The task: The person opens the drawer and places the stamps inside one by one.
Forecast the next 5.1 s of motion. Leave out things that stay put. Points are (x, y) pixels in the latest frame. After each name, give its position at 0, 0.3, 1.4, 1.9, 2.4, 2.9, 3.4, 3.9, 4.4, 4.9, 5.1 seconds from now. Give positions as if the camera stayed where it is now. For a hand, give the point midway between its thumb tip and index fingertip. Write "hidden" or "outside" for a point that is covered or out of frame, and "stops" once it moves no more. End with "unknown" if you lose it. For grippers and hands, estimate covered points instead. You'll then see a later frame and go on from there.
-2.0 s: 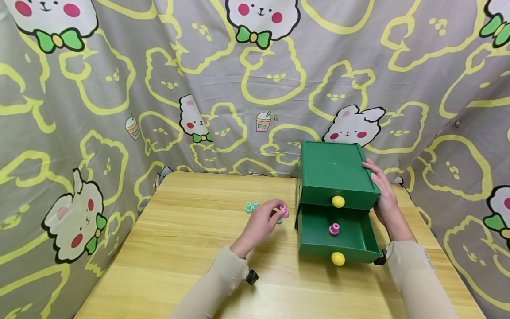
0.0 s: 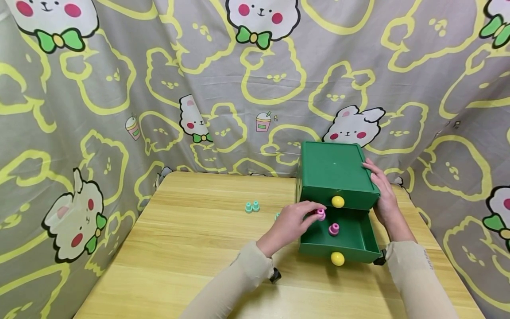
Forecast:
pink stamp: (321, 214) (322, 216) (320, 220) (319, 223) (317, 224) (317, 226) (317, 226) (321, 223) stops
left hand: (326, 215) (327, 216) (326, 222) (325, 224) (324, 225) (324, 225) (324, 225) (326, 223) (328, 226) (332, 236) (334, 241)

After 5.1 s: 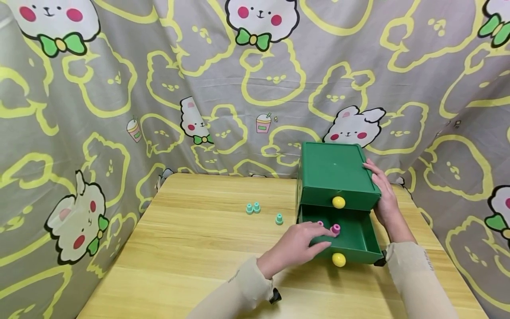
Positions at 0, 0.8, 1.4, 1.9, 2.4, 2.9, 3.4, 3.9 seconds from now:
green drawer with yellow knob: (339, 237) (339, 237) (339, 238) (338, 235) (336, 230) (335, 226) (334, 223) (334, 222)
left hand: (335, 242) (345, 274) (345, 266) (344, 260) (343, 249) (342, 240) (340, 234) (339, 231)

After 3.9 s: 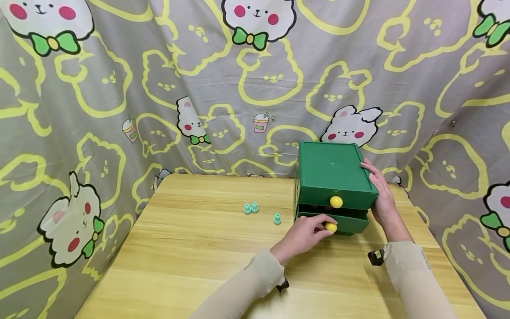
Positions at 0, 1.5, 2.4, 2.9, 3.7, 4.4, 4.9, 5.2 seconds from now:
left hand: (337, 230) (335, 220) (336, 220) (335, 220) (336, 220) (338, 223) (337, 226) (336, 232)

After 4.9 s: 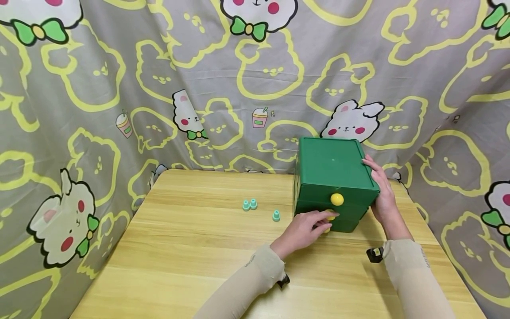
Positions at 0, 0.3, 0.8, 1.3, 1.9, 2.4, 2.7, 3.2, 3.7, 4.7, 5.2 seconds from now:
left hand: (338, 224) (336, 230) (331, 232) (331, 230) (332, 230) (332, 234) (333, 236) (333, 239) (333, 239) (333, 244) (334, 249)

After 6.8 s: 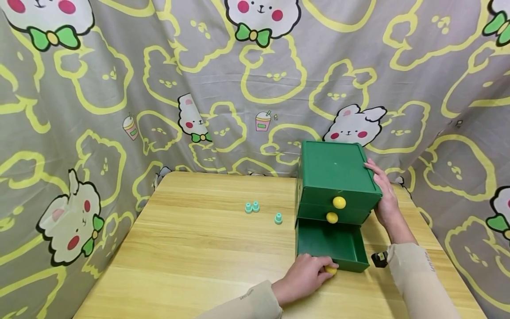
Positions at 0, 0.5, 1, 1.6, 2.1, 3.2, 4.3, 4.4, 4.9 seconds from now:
mint green stamp: (279, 218) (279, 218) (279, 218) (279, 218) (279, 218) (280, 218) (297, 226) (298, 227) (308, 231)
left hand: (339, 275) (342, 284) (340, 284) (295, 215) (282, 213) (283, 220) (300, 229) (302, 230) (313, 235)

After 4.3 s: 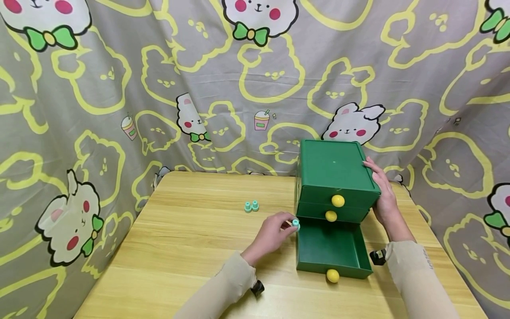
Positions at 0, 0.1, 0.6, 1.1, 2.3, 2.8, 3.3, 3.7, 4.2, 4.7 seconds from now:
mint green stamp: (296, 224) (297, 226) (307, 230) (325, 236) (337, 239) (335, 242) (334, 243) (334, 244) (333, 244) (330, 246)
left hand: (299, 227) (301, 229) (312, 233) (329, 239) (341, 243) (340, 246) (338, 247) (337, 248) stops

